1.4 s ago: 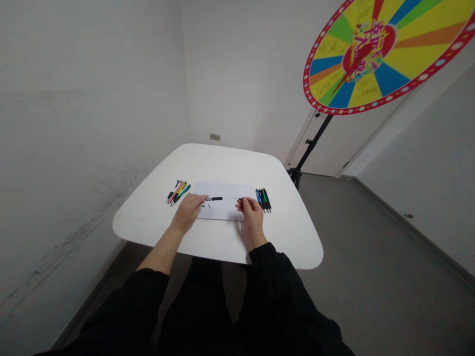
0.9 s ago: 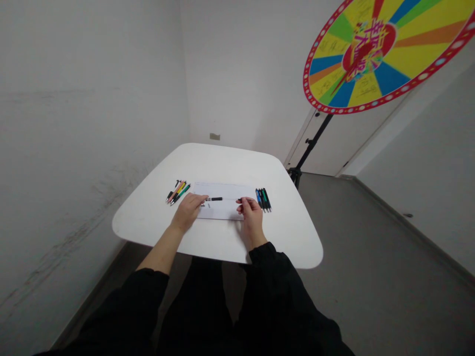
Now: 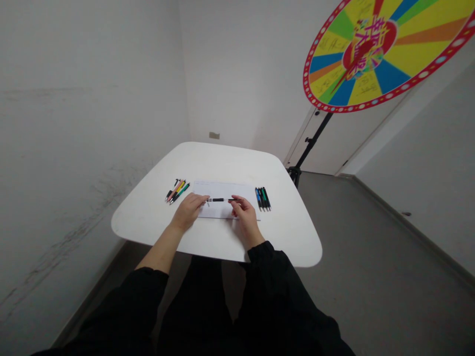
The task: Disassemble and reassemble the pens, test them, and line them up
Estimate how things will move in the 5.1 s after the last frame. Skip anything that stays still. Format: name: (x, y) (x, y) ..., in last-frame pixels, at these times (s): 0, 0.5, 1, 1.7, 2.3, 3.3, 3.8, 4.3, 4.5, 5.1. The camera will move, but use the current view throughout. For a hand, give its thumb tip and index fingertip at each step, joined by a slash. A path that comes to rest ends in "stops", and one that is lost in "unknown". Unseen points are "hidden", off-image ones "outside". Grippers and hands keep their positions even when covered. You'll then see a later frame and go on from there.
black and clear click pen: (209, 200) (209, 200) (211, 202) (202, 193) (203, 193) (206, 195) stops
small pen spring: (209, 205) (209, 205) (209, 205) (209, 205) hidden (223, 193) (222, 195) hidden hidden hidden
left hand: (202, 203)/(211, 197) (202, 203)/(211, 197) (204, 205)/(214, 200) (198, 196)/(202, 192) (199, 197)/(203, 191) (200, 199)/(206, 194) stops
right hand: (233, 202)/(233, 197) (241, 198)/(241, 201) (229, 203)/(228, 204) (214, 205)/(210, 203) (209, 206)/(208, 206) (227, 194)/(230, 193) (226, 195)/(229, 193) (223, 196)/(226, 193) (226, 194)/(226, 194) (223, 196)/(223, 197)

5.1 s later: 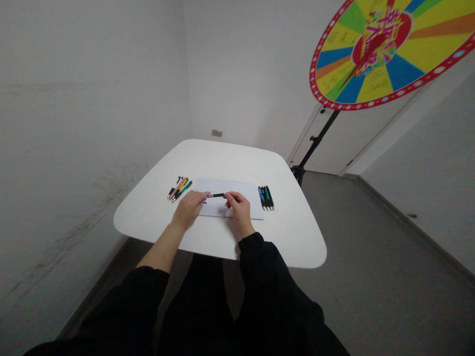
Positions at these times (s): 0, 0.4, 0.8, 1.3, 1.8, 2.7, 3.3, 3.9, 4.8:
black and clear click pen: (210, 196) (210, 196) (209, 195) (205, 191) (206, 191) (206, 193) (211, 198) (213, 200) (217, 204)
pen tip cone: (205, 203) (205, 203) (205, 203) hidden hidden (230, 198) (232, 199) (230, 201) hidden
right hand: (226, 194)/(225, 195) (227, 193)/(226, 193) (228, 192)/(228, 187) (206, 209)/(199, 203) (207, 211)/(204, 211) (229, 198)/(236, 193) (235, 198)/(235, 199) (231, 202)/(229, 201) (232, 200)/(231, 212)

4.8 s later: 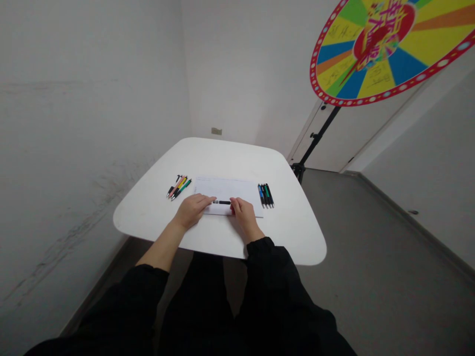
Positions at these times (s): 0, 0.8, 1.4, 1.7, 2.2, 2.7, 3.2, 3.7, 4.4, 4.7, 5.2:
right hand: (231, 198)/(231, 210) (229, 201)/(228, 199) (231, 199)/(228, 198) (229, 201)/(228, 200) stops

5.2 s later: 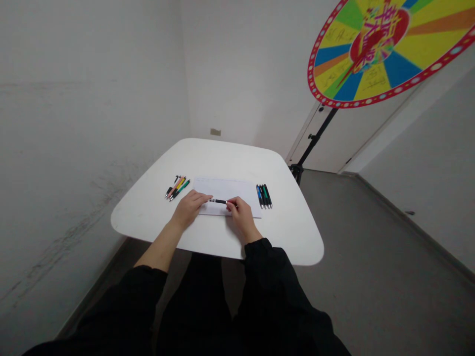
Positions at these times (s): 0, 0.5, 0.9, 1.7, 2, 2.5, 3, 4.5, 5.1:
black and clear click pen: (212, 201) (213, 203) (220, 195) (239, 198) (239, 198) (239, 198) (238, 198) (272, 195) (272, 196)
left hand: (203, 203)/(214, 197) (207, 204)/(216, 197) (203, 196)/(198, 180) (200, 193)/(200, 187) (200, 193)/(200, 188) (200, 194)/(200, 189) (200, 194)/(201, 190) (200, 193)/(201, 194) (200, 193)/(201, 194)
right hand: (228, 203)/(226, 205) (218, 207)/(218, 205) (224, 204)/(220, 196) (231, 200)/(256, 186) (232, 200)/(257, 185) (231, 200)/(255, 185) (230, 201)/(254, 184) (272, 196)/(273, 200) (272, 199)/(272, 202)

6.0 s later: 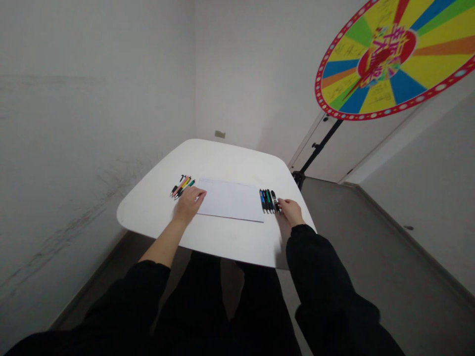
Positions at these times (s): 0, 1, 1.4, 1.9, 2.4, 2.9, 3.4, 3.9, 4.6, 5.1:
pink pen: (180, 186) (180, 186) (179, 186) (179, 189) (175, 189) (184, 180) (224, 193) (225, 194) (195, 191) (197, 192)
left hand: (205, 194)/(206, 195) (176, 192)/(172, 188) (176, 195)/(173, 194) (174, 193)/(173, 195) (169, 191)/(168, 192) (170, 187)/(170, 189) (206, 198)/(203, 200) (214, 198)/(210, 191) (185, 187)/(174, 183) (190, 187)/(175, 184)
right hand: (279, 200)/(277, 205) (288, 201)/(282, 204) (287, 201)/(281, 204) (286, 202)/(280, 204) (286, 202)/(280, 205) (277, 202)/(272, 204) (225, 196)/(222, 193) (224, 196)/(224, 195) (218, 205)/(221, 195) (216, 205)/(218, 197)

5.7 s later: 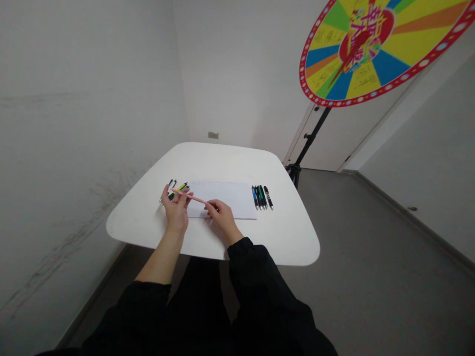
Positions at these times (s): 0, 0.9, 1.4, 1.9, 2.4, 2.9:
left hand: (186, 192)/(168, 186) (190, 192)/(186, 192) stops
right hand: (207, 205)/(204, 206) (210, 204)/(209, 205) (211, 202)/(209, 208) (211, 202)/(210, 208) (211, 201)/(209, 205) (210, 202)/(211, 199)

